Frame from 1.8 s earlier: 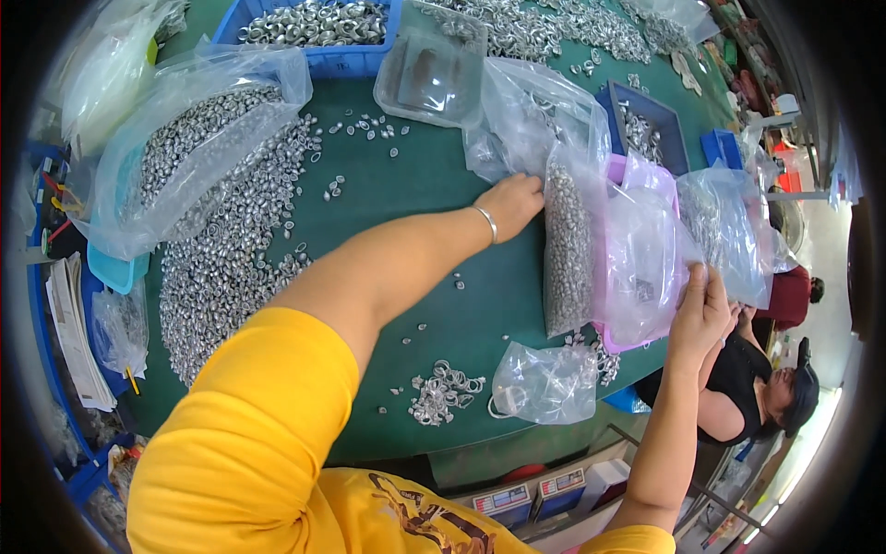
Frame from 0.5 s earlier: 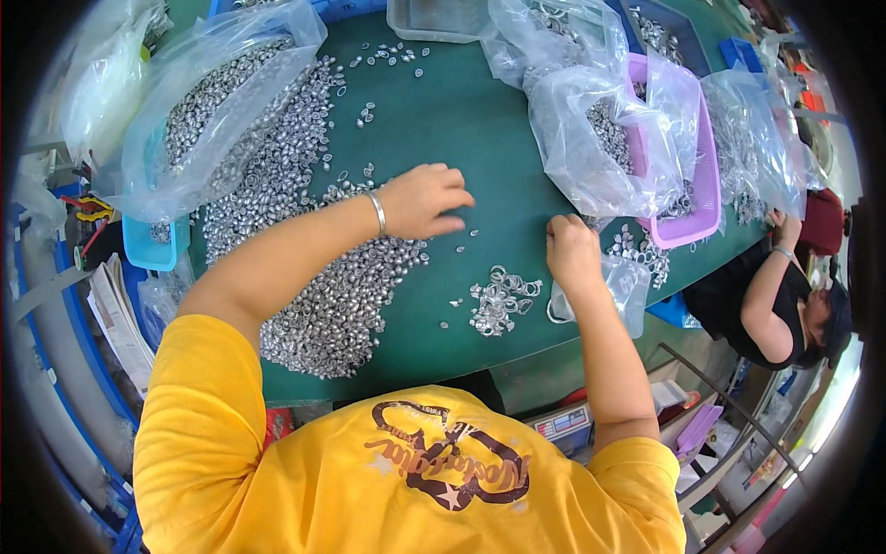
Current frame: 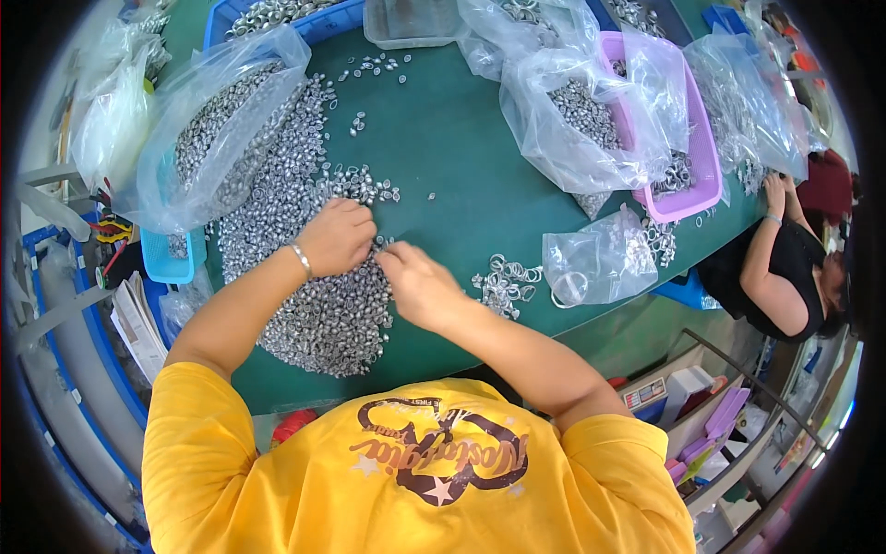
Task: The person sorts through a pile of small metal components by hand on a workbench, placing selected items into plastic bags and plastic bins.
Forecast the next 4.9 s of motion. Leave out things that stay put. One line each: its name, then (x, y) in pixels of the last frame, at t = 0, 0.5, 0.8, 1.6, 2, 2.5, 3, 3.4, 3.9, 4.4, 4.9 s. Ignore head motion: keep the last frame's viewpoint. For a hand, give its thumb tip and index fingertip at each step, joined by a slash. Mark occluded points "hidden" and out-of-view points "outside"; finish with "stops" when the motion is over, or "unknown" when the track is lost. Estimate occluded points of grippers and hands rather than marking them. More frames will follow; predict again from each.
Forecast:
medium clear plastic bag of metal parts: (579, 125) (559, 143) (551, 139) (486, 151) (489, 136) stops
left hand: (366, 242)/(365, 238) (468, 118)/(439, 93) (538, 123)/(510, 94) (399, 157)/(380, 121) (279, 234)/(274, 219) (301, 258)/(291, 240) (294, 254)/(288, 238) (293, 254)/(289, 238) (297, 260)/(289, 241) (305, 268)/(295, 249) (304, 265)/(290, 242)
right hand: (402, 281)/(382, 256) (491, 239)/(499, 229) (605, 143)/(630, 139) (491, 281)/(479, 269) (435, 281)/(429, 275) (486, 267)/(483, 263) (468, 233)/(452, 227) (466, 315)/(458, 310) (370, 223)/(354, 196) (371, 70)/(388, 51) (327, 146)/(321, 130)

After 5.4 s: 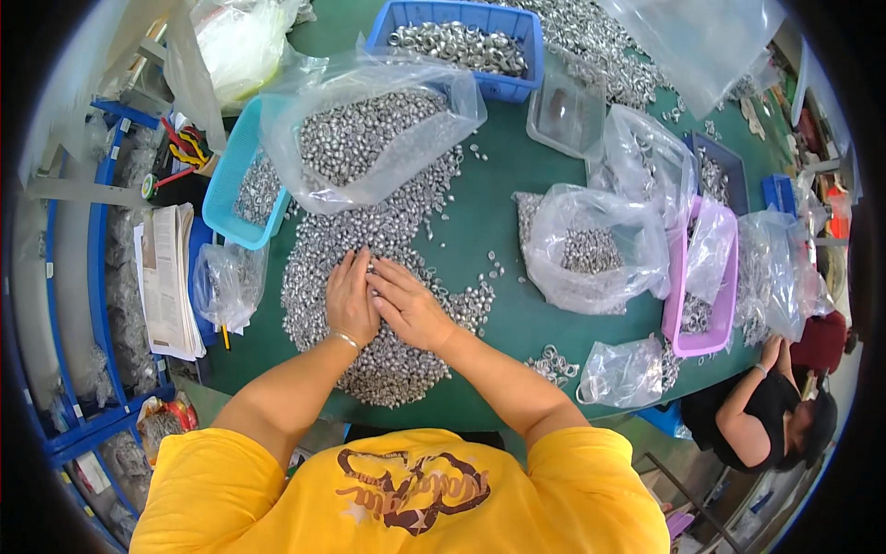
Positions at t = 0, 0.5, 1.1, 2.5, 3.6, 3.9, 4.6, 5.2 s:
large clear plastic bag of metal parts: (368, 133) (368, 133) (368, 133) (368, 133) (368, 133) (379, 136) (363, 110) (370, 115)
clear plastic tub: (566, 114) (566, 114) (567, 112) outside (338, 19) (338, 19) (338, 19) hidden
left hand: (371, 283)/(364, 252) (374, 284)/(372, 257) (382, 288)/(381, 261) (400, 287)/(396, 259) (397, 285)/(397, 261) (382, 262)/(374, 238) (295, 78)/(316, 74) (358, 217)/(357, 189)
right hand: (379, 301)/(372, 276) (448, 282)/(447, 259) (569, 151)/(563, 151) outside/(463, 6) (435, 35)/(438, 39) (428, 162)/(423, 177) (459, 134)/(471, 116) (398, 208)/(402, 186)

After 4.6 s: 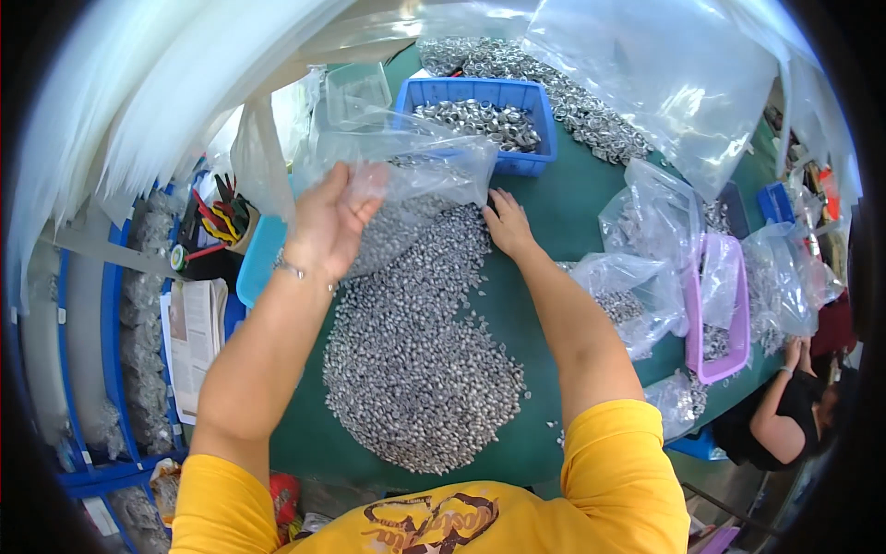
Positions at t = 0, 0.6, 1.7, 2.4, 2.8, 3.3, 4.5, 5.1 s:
large clear plastic bag of metal parts: (401, 194) (404, 197) (404, 197) (404, 197) (394, 204) (397, 232) (458, 318) (521, 395)
large pile of small metal parts: (419, 367) (426, 375) (406, 397) stops
left hand: (342, 164)/(360, 159) (399, 296)/(395, 268) (412, 391)/(415, 372) (419, 391)/(420, 369) (315, 160)/(311, 156) (331, 205)/(332, 199) (376, 239)/(374, 213) (467, 377)/(461, 326)
right hand: (483, 209)/(491, 190) (436, 285)/(437, 264) (537, 354)/(541, 332) (521, 229)/(519, 227) (474, 197)/(474, 197) (516, 346)/(524, 347) (557, 360)/(533, 348) (581, 436)/(598, 416)

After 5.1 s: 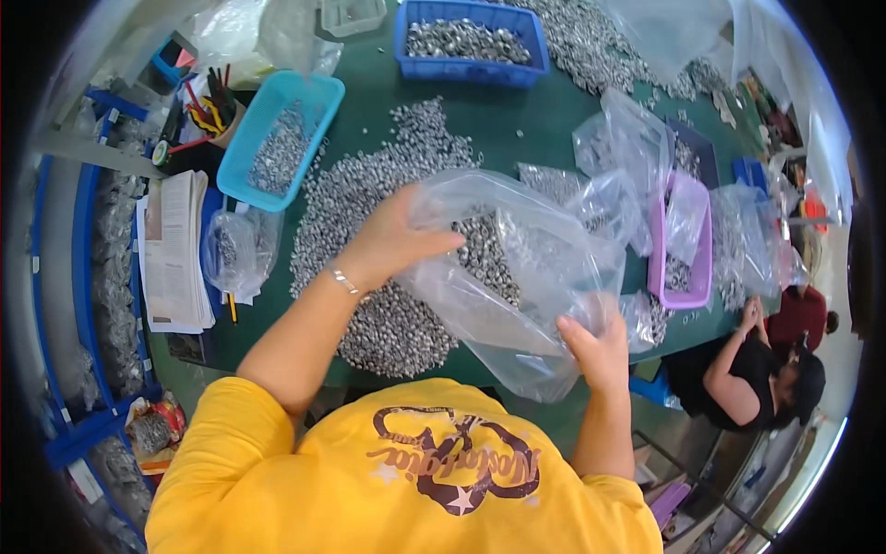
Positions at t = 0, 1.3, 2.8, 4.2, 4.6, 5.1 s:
large clear plastic bag of metal parts: (501, 274) (506, 264) (438, 264) stops
turquoise plastic basket: (281, 140) (281, 140) (281, 140) (281, 140) (281, 137) (289, 123)
large pile of small metal parts: (374, 263) (374, 263) (386, 251) (353, 253) (354, 256) (347, 265)
left hand: (454, 241)/(451, 197) (458, 258)/(438, 184) (365, 158)/(354, 136) (360, 220)/(356, 202) (279, 191)/(290, 184) (271, 174)/(286, 174)
right hand: (558, 321)/(573, 306) (582, 289)/(566, 279) (416, 133)/(405, 121) (393, 118)/(383, 116) (360, 139)/(351, 125) (316, 213)/(311, 213)

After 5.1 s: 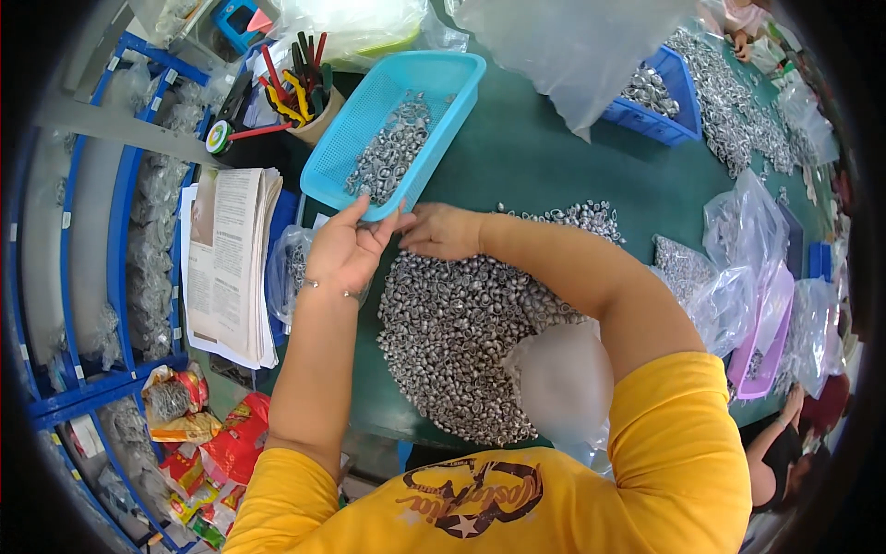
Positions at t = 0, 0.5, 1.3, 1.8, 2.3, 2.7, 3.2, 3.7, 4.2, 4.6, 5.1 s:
large clear plastic bag of metal parts: (565, 381) (565, 381) (565, 381) (598, 371) (740, 358) (672, 205) (636, 301) (676, 221) (605, 199) (571, 176) (587, 174)
large pile of small metal parts: (457, 332) (477, 341) (475, 335) (505, 330) stops
left hand: (362, 196)/(380, 197) (387, 233)/(399, 241) (546, 268)/(553, 256) (563, 371)/(563, 343) (688, 298)/(715, 275) (655, 170)/(665, 143) (620, 306)/(638, 278) (634, 152)/(649, 140) (567, 164)/(570, 169) (514, 130)/(525, 146) (528, 92)/(525, 102)
right hand: (412, 249)/(404, 246) (456, 328)/(436, 315) (623, 360)/(621, 324) (615, 416)/(616, 400) (772, 367)/(777, 333) (708, 237)/(706, 247) (709, 322)/(705, 294) (739, 246)/(736, 237) (676, 225)/(665, 213) (636, 132)/(617, 145) (589, 243)/(588, 230)

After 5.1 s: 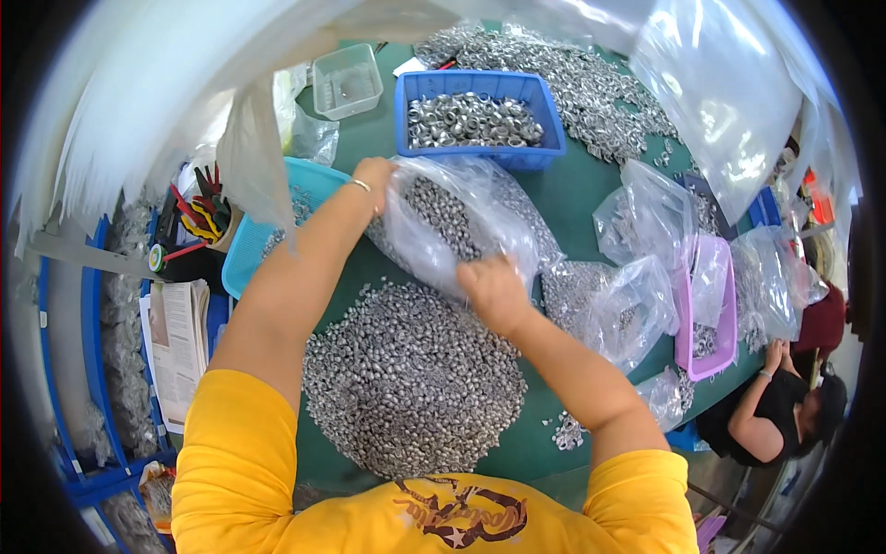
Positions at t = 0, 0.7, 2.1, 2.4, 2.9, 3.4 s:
large clear plastic bag of metal parts: (460, 224) (479, 225) (460, 230) stops
left hand: (394, 165)/(396, 174) (456, 237)/(460, 227) (360, 415)/(349, 389) (363, 421)/(354, 393) (346, 417)/(341, 391) (354, 412)/(347, 387)
right hand: (469, 289)/(465, 277) (530, 314)/(525, 278) (561, 495)/(555, 494) (520, 501)/(515, 496) (486, 476)/(479, 469) (565, 431)/(483, 427)

